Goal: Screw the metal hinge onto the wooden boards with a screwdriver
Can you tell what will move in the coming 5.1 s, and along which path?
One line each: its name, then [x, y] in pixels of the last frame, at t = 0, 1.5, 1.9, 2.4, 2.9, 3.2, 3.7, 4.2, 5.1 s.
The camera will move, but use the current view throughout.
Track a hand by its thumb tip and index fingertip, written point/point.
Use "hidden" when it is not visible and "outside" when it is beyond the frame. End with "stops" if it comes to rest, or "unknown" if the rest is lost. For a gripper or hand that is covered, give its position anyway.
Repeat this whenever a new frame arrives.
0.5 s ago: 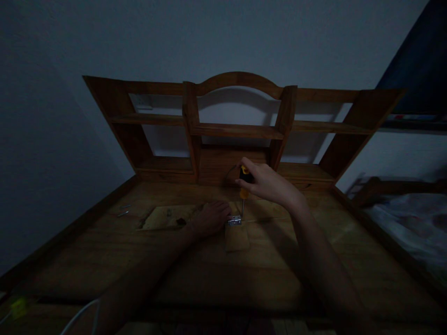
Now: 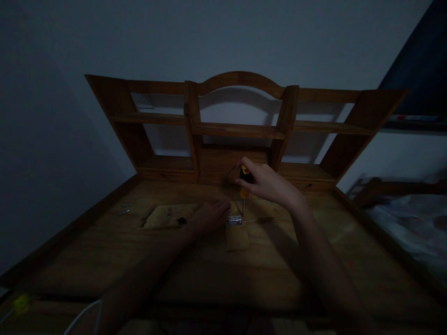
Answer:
small square wooden board: [237, 237] [237, 237] [237, 237] [237, 237] [237, 237] [237, 237] [237, 237] [241, 236] [246, 242]
left hand: [230, 211]/[230, 212] [224, 206]/[224, 206] [217, 196]/[216, 198] unknown
right hand: [240, 182]/[238, 169] [240, 182]/[237, 169] [242, 181]/[240, 170] [247, 177]/[249, 168] stops

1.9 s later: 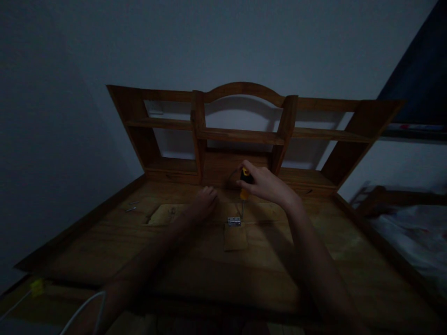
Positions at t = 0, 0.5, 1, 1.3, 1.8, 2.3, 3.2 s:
small square wooden board: [235, 238] [235, 238] [235, 238] [235, 238] [235, 238] [240, 236] [244, 242]
right hand: [241, 182]/[239, 172] [246, 178]/[249, 171] stops

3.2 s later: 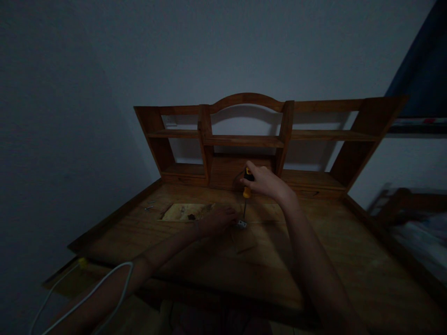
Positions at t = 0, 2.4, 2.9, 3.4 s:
left hand: [236, 222]/[238, 224] [223, 226]/[229, 219] [243, 250]/[251, 234] unknown

